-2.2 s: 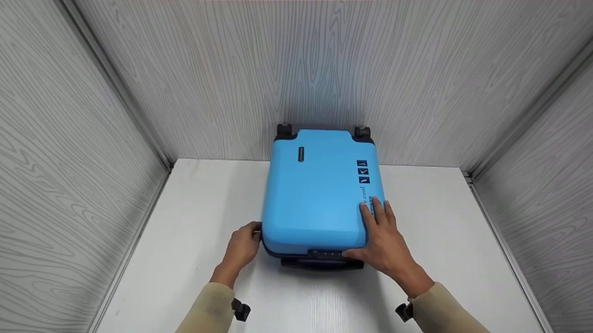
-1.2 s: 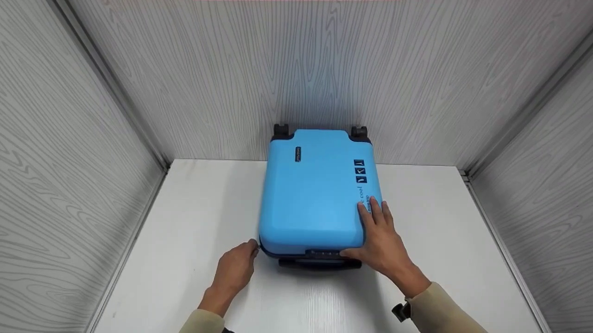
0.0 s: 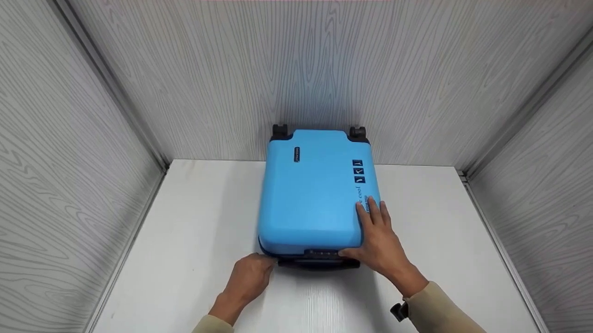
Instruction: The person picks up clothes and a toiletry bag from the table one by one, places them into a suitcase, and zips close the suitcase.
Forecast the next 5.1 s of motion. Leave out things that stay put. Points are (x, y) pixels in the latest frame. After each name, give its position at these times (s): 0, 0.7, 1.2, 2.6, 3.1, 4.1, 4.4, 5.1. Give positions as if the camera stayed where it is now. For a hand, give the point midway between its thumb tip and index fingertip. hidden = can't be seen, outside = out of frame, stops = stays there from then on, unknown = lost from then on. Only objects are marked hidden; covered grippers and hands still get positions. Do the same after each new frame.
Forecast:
metal suitcase zipper pull: (273, 261) (278, 262) (278, 261) (287, 262) (292, 262) (313, 263) (321, 264) (329, 264)
left hand: (271, 260) (275, 257) (275, 258) (283, 262) (285, 266) (307, 267) (315, 266) (324, 266)

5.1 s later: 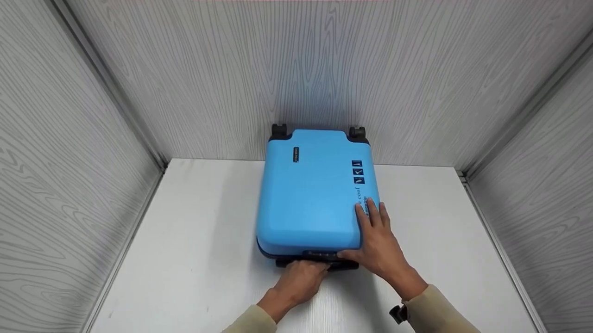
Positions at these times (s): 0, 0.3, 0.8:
left hand: (323, 267) (317, 267) (288, 235)

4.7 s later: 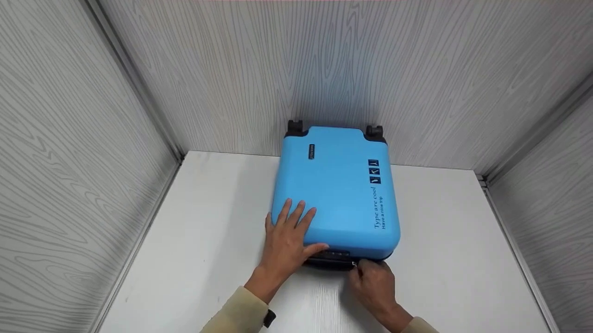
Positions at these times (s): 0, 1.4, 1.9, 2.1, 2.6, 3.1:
metal suitcase zipper pull: (354, 265) (383, 263) (387, 262) (390, 259) (395, 253) (401, 239)
right hand: (355, 269) (379, 264) (386, 263) (389, 261) (393, 252) (393, 240)

